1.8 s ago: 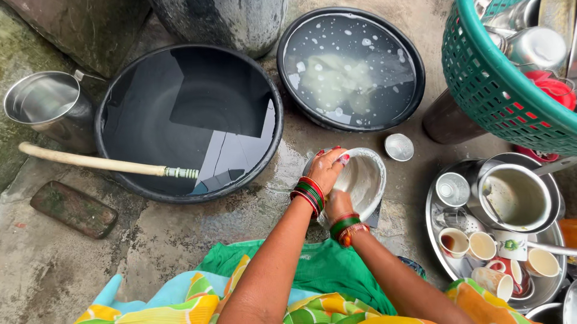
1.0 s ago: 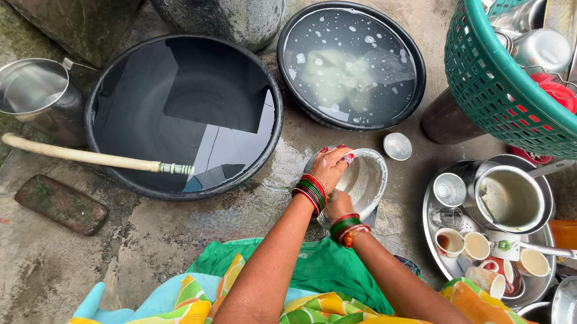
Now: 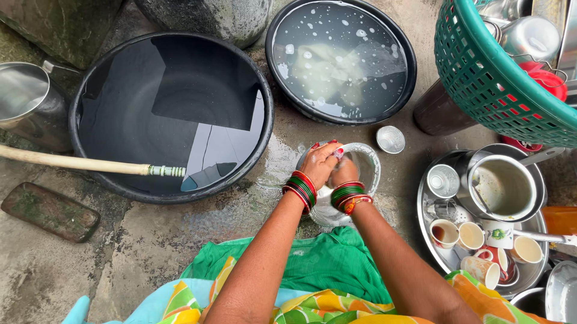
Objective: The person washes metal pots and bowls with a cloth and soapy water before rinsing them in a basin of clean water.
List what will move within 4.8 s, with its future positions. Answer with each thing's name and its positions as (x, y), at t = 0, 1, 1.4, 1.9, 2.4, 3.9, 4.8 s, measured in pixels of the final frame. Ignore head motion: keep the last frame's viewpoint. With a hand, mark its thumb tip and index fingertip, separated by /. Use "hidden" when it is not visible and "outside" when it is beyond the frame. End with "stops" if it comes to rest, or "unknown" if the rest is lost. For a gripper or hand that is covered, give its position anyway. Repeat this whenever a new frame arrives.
yellow patterned cloth: hidden (337, 187) (340, 180) (328, 195) (332, 186) (338, 184) (338, 175)
right hand: (328, 172)/(330, 169) (337, 187)/(343, 179) (334, 187)/(337, 177) (325, 196)/(329, 188) (329, 194)/(331, 188) (335, 185)/(337, 180) (330, 187)/(333, 180)

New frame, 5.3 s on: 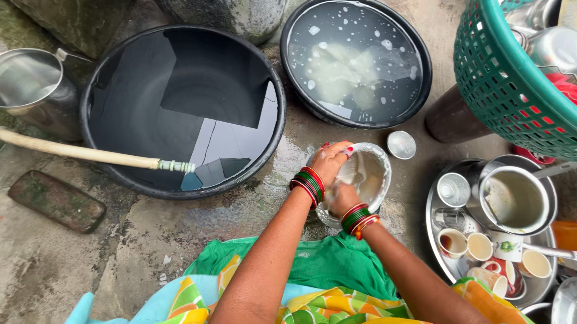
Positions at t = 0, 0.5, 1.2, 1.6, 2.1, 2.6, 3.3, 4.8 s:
yellow patterned cloth: (334, 191) (346, 179) (347, 181) (348, 175) (342, 180) (375, 162) (371, 150) (384, 181)
left hand: (345, 153)/(350, 147) (348, 154)/(354, 146) (350, 154)/(355, 148) (350, 153)/(354, 146) (347, 152)/(353, 144) (348, 159)/(352, 144) (348, 179)/(363, 159) (342, 175)/(354, 156)
right hand: (330, 194)/(332, 187) (344, 184)/(347, 174) (340, 188)/(343, 178) (343, 182)/(349, 177) (340, 186)/(342, 180) (382, 157)/(386, 146) (373, 147)/(381, 146) (383, 169)/(387, 173)

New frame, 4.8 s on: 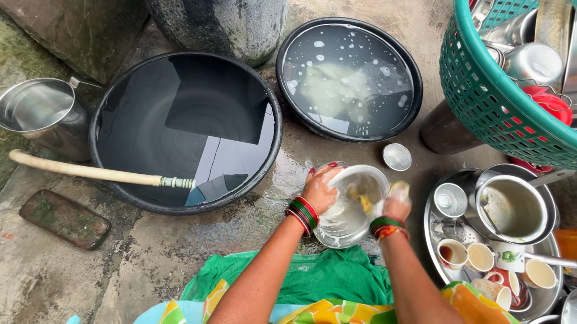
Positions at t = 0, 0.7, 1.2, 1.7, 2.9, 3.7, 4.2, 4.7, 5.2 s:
yellow patterned cloth: (379, 196) (372, 209) (385, 183) (368, 165) (368, 167) (377, 165) (361, 167) (397, 184) (374, 202)
left hand: (336, 190)/(347, 172) (333, 192)/(342, 170) (338, 193)/(352, 176) (347, 196)/(359, 179) (344, 197)/(356, 179) (342, 197)/(351, 180) (346, 197)/(354, 181) (342, 196)/(352, 176) (337, 193)/(346, 172)
right hand: (377, 185)/(381, 188) (379, 193)/(380, 193) (386, 176)/(382, 177) (368, 164)/(378, 163) (366, 166)/(375, 166) (368, 167)/(375, 162) (361, 168)/(371, 162) (393, 176)/(396, 175) (385, 187)/(384, 193)

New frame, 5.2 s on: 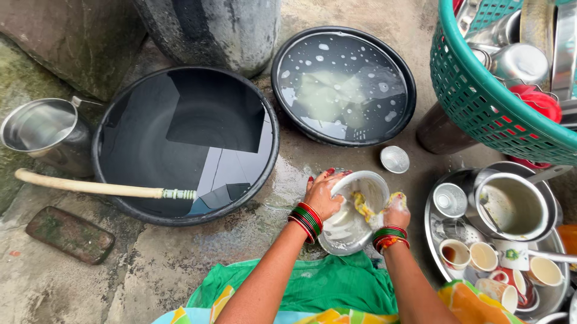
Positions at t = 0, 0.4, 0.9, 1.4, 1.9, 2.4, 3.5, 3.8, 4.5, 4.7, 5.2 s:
yellow patterned cloth: (377, 206) (370, 169) (365, 170) (386, 199) (383, 202) (384, 169) (359, 171) (374, 209) (327, 219) (364, 216) (337, 217)
left hand: (338, 199)/(346, 178) (345, 202)/(355, 184) (344, 200)/(350, 185) (343, 202)/(349, 180) (344, 203)/(353, 181) (347, 203)/(357, 183) (344, 201)/(351, 184) (332, 195)/(340, 176) (330, 171)/(330, 172) (340, 175)/(340, 169) (341, 176)/(345, 170)
right hand: (387, 191)/(387, 197) (369, 167)/(375, 165) (368, 166)/(375, 165) (399, 187)/(395, 189) (410, 184)/(401, 187) (385, 167)/(389, 166) (364, 170)/(372, 168) (390, 191)/(388, 201) (323, 223)/(327, 214) (381, 234)/(355, 229) (328, 226)/(335, 221)

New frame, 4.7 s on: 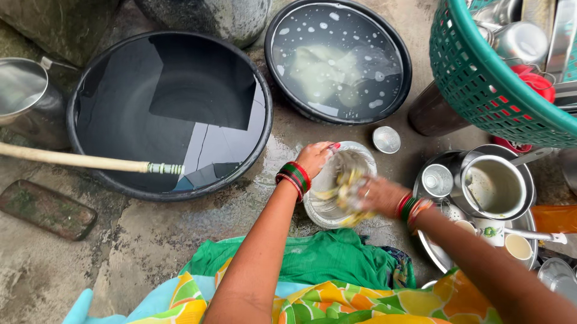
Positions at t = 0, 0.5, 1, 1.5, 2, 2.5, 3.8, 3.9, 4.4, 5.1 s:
aluminium pot: (340, 184) (339, 183) (340, 181) (343, 186) (345, 189) (350, 177) (406, 163) (390, 170) (373, 173) (348, 143)
yellow patterned cloth: (352, 189) (324, 191) (320, 185) (334, 179) (348, 184) (371, 168) hidden hidden (392, 147) (365, 171)
left hand: (329, 148)/(329, 142) (330, 149)/(333, 143) (329, 150)/(331, 144) (336, 154)/(338, 148) (348, 160)/(353, 155) (347, 150)/(339, 127) (341, 129)/(348, 137) (329, 138)/(337, 137) (366, 141)/(362, 149) (325, 132)/(324, 139)
right hand: (367, 206)/(342, 201) (315, 199)/(322, 194) (313, 184)/(317, 176) (330, 164)/(330, 167) (340, 191)/(342, 181) (392, 162)/(372, 153) (447, 156)/(418, 145) (459, 156)/(429, 143) (384, 163)/(391, 145) (382, 151)/(385, 144)

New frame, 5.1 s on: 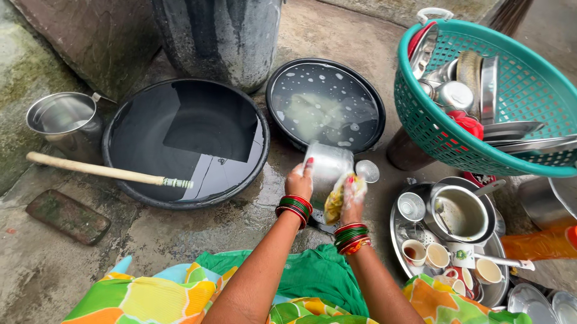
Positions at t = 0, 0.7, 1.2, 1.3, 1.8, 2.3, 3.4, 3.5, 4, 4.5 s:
aluminium pot: (326, 173) (318, 156) (326, 129) (332, 123) (333, 119) (323, 104) (329, 96) (326, 99) (329, 111) (331, 113)
yellow patterned cloth: (340, 197) (331, 213) (325, 213) stops
left hand: (307, 162)/(307, 169) (282, 149)/(288, 149) (287, 135)/(294, 139) (293, 127)/(298, 133) (302, 126)/(300, 115) (297, 135)/(297, 124) (297, 127)/(298, 113) (298, 131)/(299, 120) (302, 138)/(299, 131) (301, 135)/(298, 130)
right hand: (353, 179)/(357, 175) (346, 194)/(344, 192) (349, 153)/(343, 147) (354, 142)/(351, 137) (356, 110)/(354, 109) (317, 121)/(318, 117) (315, 120)/(332, 122) (315, 124)/(330, 124) (326, 132)/(331, 136) (327, 133)/(327, 135)

